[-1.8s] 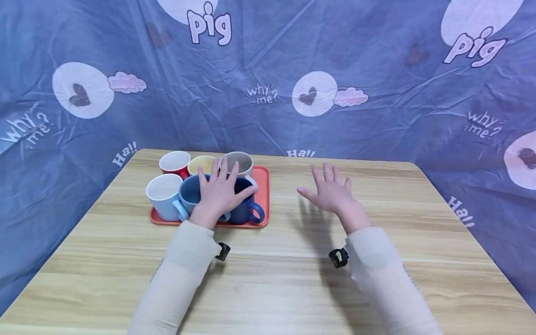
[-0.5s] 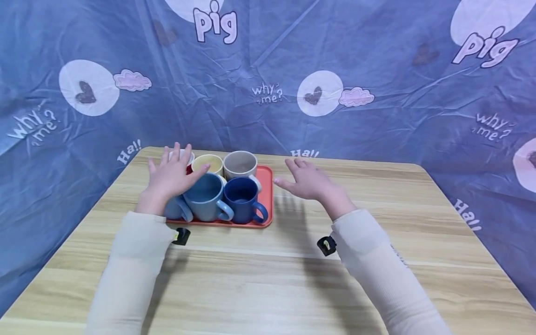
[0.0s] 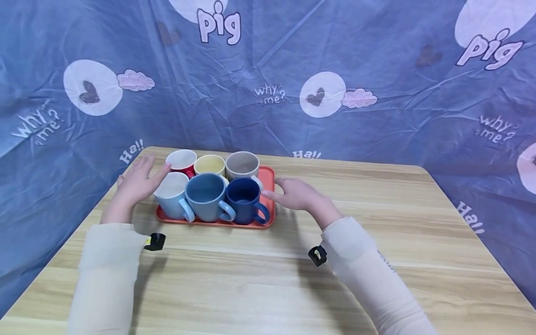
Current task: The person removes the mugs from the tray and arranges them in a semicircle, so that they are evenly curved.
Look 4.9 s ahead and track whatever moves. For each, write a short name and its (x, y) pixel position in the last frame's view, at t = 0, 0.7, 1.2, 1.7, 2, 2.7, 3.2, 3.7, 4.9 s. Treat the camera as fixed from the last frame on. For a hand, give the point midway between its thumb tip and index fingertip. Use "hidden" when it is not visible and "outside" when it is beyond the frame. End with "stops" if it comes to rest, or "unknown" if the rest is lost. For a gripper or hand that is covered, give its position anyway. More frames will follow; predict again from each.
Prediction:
left hand: (161, 158) (147, 175) (148, 189) (155, 196) (158, 198) stops
right hand: (272, 186) (264, 205) (265, 211) stops

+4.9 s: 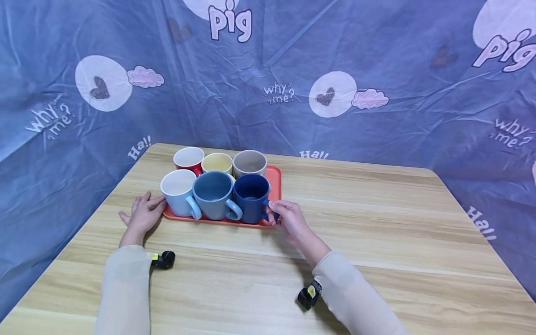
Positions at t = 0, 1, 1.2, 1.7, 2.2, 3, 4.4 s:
dark navy mug: (252, 197) (267, 194) (272, 193) (293, 186) (317, 180) (339, 183) (350, 179)
right hand: (273, 209) (291, 207) (298, 206) (319, 200) (344, 194) (365, 193) (375, 187)

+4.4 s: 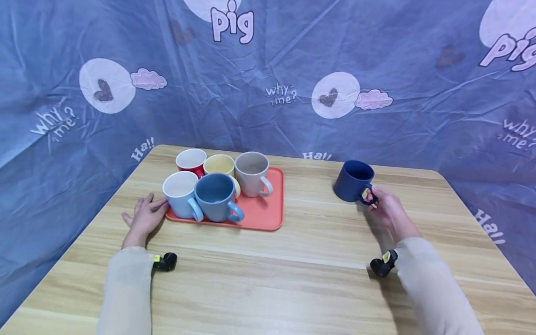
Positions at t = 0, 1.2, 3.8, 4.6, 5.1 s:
right hand: (378, 189) (390, 182) (395, 161) (341, 145) (286, 163)

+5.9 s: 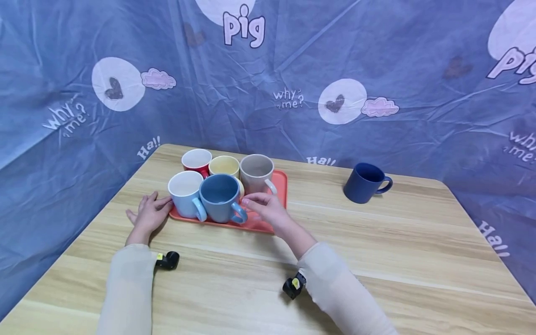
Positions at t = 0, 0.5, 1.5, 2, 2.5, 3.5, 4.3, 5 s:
large teal-blue mug: (219, 198) (219, 198) (219, 199) (220, 198) (226, 201) (308, 197) (379, 194) (408, 201)
right hand: (247, 202) (240, 208) (237, 210) (241, 210) (252, 213) (339, 213) (412, 214) (434, 215)

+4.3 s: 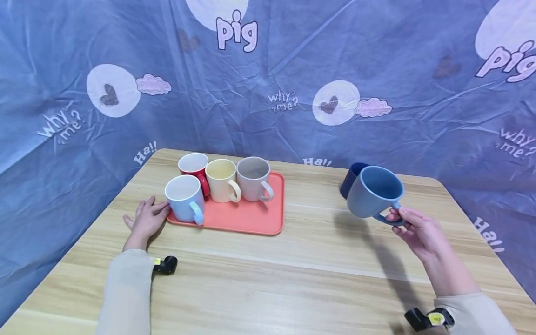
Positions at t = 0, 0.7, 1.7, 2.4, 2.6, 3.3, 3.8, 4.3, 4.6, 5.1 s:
large teal-blue mug: (374, 193) (402, 199) (398, 194) (396, 192) stops
right hand: (406, 211) (429, 212) (422, 205) (420, 203) (419, 202) (418, 202) (417, 203) (420, 204) (422, 202) (427, 200)

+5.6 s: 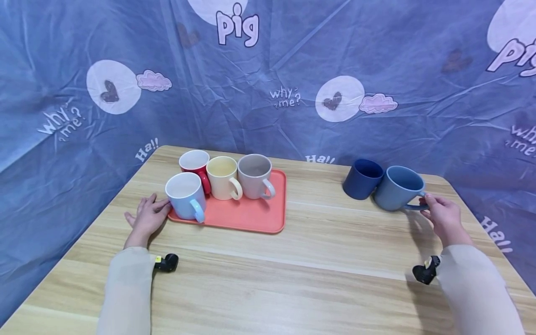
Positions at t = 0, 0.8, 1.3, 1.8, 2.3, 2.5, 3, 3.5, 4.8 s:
right hand: (436, 195) (437, 193) (436, 193) (443, 181) (404, 151) (373, 146) (300, 145) (241, 166) (195, 209)

